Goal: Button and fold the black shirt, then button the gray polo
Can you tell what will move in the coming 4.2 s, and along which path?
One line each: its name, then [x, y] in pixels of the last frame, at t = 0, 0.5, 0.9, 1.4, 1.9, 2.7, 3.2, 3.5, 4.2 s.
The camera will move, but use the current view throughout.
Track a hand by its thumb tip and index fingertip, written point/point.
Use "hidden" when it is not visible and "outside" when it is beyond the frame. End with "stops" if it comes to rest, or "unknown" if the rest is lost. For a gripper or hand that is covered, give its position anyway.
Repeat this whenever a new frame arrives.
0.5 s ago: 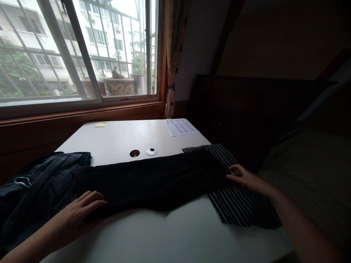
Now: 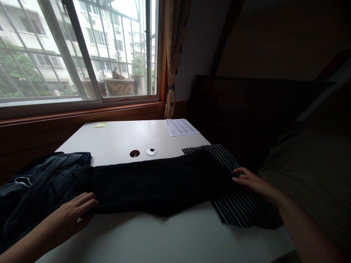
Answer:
left hand: [90, 213]/[99, 208] [91, 217]/[96, 211] [84, 214]/[92, 210] unknown
right hand: [232, 177]/[233, 174] [235, 187]/[232, 180] [238, 190]/[233, 188] unknown

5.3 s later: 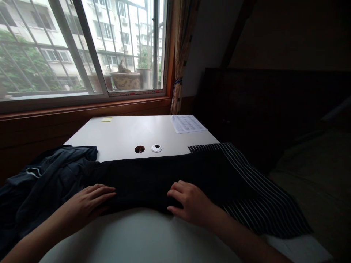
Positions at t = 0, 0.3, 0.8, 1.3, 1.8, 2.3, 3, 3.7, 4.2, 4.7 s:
left hand: [107, 205]/[118, 195] [92, 207]/[101, 202] [87, 205]/[97, 203] unknown
right hand: [171, 208]/[169, 198] [172, 206]/[169, 206] [176, 204]/[170, 207] [177, 217]/[173, 213] [203, 201]/[204, 204] [198, 178]/[195, 166] [204, 159]/[203, 152] [207, 160]/[205, 154] stops

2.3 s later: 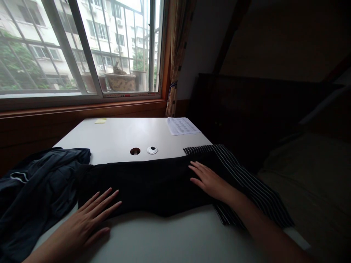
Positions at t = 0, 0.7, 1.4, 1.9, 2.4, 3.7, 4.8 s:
left hand: [109, 230]/[121, 205] [112, 206]/[119, 187] [113, 172]/[110, 159] [79, 165]/[80, 163] [83, 170]/[77, 175] [80, 172]/[76, 168] [87, 171]/[91, 163]
right hand: [193, 179]/[190, 168] [199, 161]/[198, 153] [201, 161]/[199, 156] [202, 160]/[202, 154] [202, 160]/[201, 155] [96, 215]/[101, 215] [112, 202]/[110, 183]

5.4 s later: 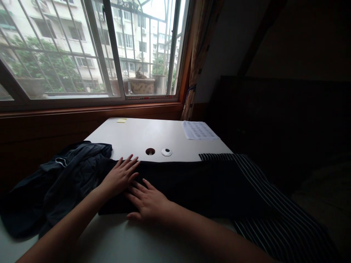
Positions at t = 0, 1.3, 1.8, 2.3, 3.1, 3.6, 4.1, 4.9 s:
black garment: [173, 190] [173, 190] [173, 190] [175, 190] [158, 201] [149, 203] [150, 205] [154, 207]
left hand: [134, 173]/[140, 162] [136, 175]/[138, 162] [134, 200]/[144, 185] [110, 209]/[123, 206] [114, 191]/[122, 176] [113, 191]/[120, 176] [113, 193]/[119, 177] [158, 211]/[171, 194]
right hand: [125, 220]/[123, 193] [226, 174]/[224, 167] [246, 188]/[252, 180] unknown

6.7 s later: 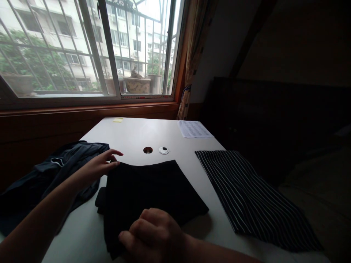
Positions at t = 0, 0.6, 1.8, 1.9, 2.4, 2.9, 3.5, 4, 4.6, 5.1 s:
black garment: [150, 199] [144, 206] [143, 210] [142, 209] [142, 206] [143, 206] [139, 207] [141, 204] [144, 204] [144, 203]
left hand: [122, 163]/[122, 156] [107, 179]/[111, 173] [162, 191]/[170, 177] [172, 187]/[178, 174] [172, 167]/[174, 157] [161, 177]/[167, 165] [120, 184]/[127, 172] [111, 188]/[118, 175] [113, 189]/[120, 174] [112, 188]/[122, 176]
right hand: [120, 249]/[127, 244] outside [181, 218]/[173, 197] [182, 219]/[173, 197] [184, 222]/[177, 196] [191, 219]/[178, 198] unknown

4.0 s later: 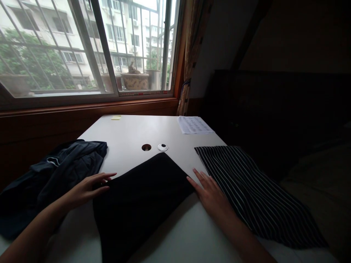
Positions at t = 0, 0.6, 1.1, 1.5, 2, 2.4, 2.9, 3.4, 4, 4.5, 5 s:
left hand: [107, 186]/[116, 173] [109, 188]/[117, 172] [109, 186]/[119, 174] [118, 188]/[134, 182] [131, 203]/[141, 184] [131, 203]/[141, 184] unknown
right hand: [203, 190]/[187, 178] [132, 253]/[128, 240] outside/[133, 258] outside/[135, 257] [146, 217]/[152, 215] [141, 244]/[153, 232] [141, 257]/[154, 239] [215, 172]/[215, 159] [219, 185]/[215, 171] unknown

